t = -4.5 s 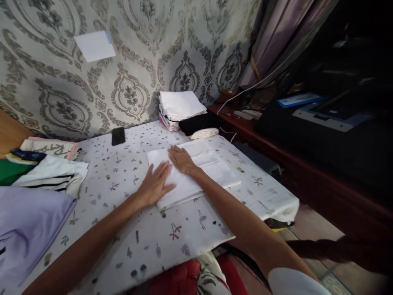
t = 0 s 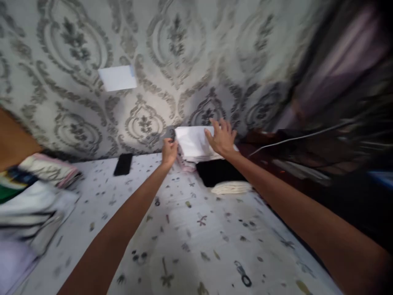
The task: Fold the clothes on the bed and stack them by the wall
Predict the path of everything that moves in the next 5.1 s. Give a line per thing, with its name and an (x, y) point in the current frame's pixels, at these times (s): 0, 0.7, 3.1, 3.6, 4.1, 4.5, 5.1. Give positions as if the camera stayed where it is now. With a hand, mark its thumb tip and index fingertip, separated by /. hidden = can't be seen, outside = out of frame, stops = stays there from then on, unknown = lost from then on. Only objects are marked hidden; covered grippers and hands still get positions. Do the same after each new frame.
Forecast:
white T-shirt with small black logo: (40, 199) (35, 201) hidden (155, 251) (159, 249) (149, 246) (141, 228)
left hand: (177, 143)/(177, 139) (29, 225)/(42, 219) unknown
right hand: (208, 131)/(213, 121) (192, 137)/(197, 132) unknown

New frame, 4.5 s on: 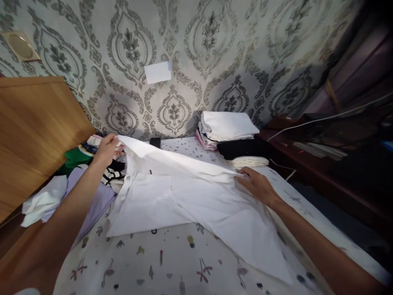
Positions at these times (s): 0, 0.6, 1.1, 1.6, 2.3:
white T-shirt with small black logo: (187, 194) (175, 189) (178, 187) (174, 193) (170, 205)
lavender garment: (91, 201) (91, 201) (91, 201) (91, 201) (65, 200)
left hand: (122, 139)/(118, 142) (124, 143)/(123, 142) (131, 193)/(135, 184) (108, 216)/(108, 218) (92, 194)/(105, 183)
right hand: (237, 177)/(237, 176) (208, 157)/(202, 152) (196, 212)/(191, 208) (210, 218)/(200, 220) (196, 230)/(201, 243)

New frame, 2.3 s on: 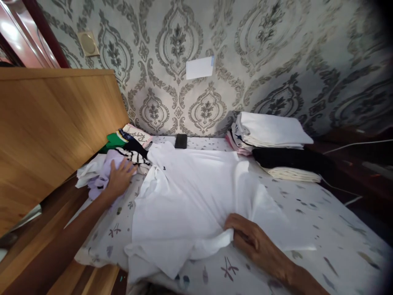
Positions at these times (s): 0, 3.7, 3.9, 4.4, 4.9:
left hand: (127, 174)/(137, 167) (153, 156)/(152, 154) (149, 157)/(152, 154) (141, 154)/(144, 150) (144, 171)/(140, 172)
right hand: (228, 228)/(231, 242) (172, 264)/(161, 225) (142, 252)/(138, 234) (115, 276)/(107, 272) (131, 274)/(127, 260)

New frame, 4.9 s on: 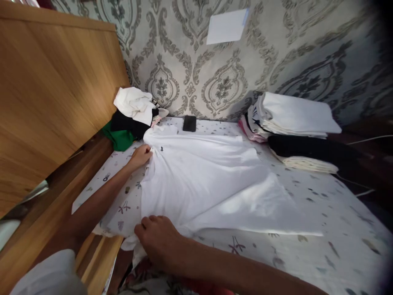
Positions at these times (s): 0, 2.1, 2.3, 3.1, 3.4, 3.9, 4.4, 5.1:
white T-shirt with small black logo: (206, 182) (239, 199) (232, 200) (229, 203) (226, 204) (225, 206) (216, 208) (204, 190)
left hand: (151, 152)/(148, 154) (271, 126)/(271, 125) (268, 142)/(271, 140) (274, 163)/(282, 155) (233, 179)/(234, 167) (202, 200)/(208, 188) (182, 202)/(189, 189) (168, 144)/(169, 139)
right hand: (144, 247)/(139, 235) outside outside outside outside outside (250, 214)/(242, 198) (233, 147)/(230, 142)

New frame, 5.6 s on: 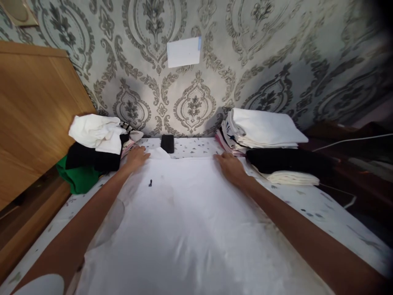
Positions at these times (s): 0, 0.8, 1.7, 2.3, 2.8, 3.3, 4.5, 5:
white T-shirt with small black logo: (187, 221) (189, 218) (188, 225) (195, 225) (204, 218) (208, 260) (204, 254) (209, 262)
left hand: (149, 154)/(145, 152) (143, 145)/(141, 150) (144, 176)/(142, 166) (138, 167)/(137, 161) (151, 148)/(150, 145) (128, 209)/(130, 203) (123, 179)/(122, 180) (123, 184)/(122, 184)
right hand: (223, 160)/(215, 157) (219, 159)/(215, 154) (209, 165)/(205, 160) (240, 169)/(232, 165) (235, 161)/(223, 158) (266, 192)/(259, 192) (255, 180)/(251, 184) (259, 180)/(254, 180)

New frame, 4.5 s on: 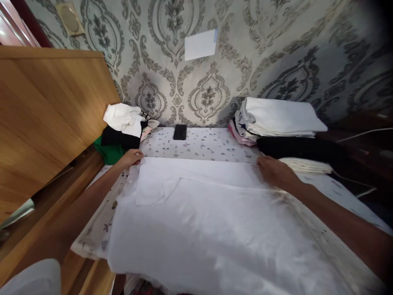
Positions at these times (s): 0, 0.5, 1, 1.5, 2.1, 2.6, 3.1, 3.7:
white T-shirt with small black logo: (206, 217) (209, 222) (202, 205) (205, 206) (200, 205) stops
left hand: (143, 157)/(142, 158) (143, 160)/(142, 160) (145, 147)/(146, 146) (175, 171)/(174, 172) (154, 184)/(156, 181) (146, 182)/(147, 184) (163, 163)/(162, 155) (154, 159)/(148, 150)
right hand: (261, 164)/(258, 168) (264, 164)/(261, 165) (252, 153)/(250, 149) (205, 164)/(197, 160) (179, 178)/(178, 173) (184, 177)/(177, 173) (161, 176)/(163, 164) (162, 180)/(164, 167)

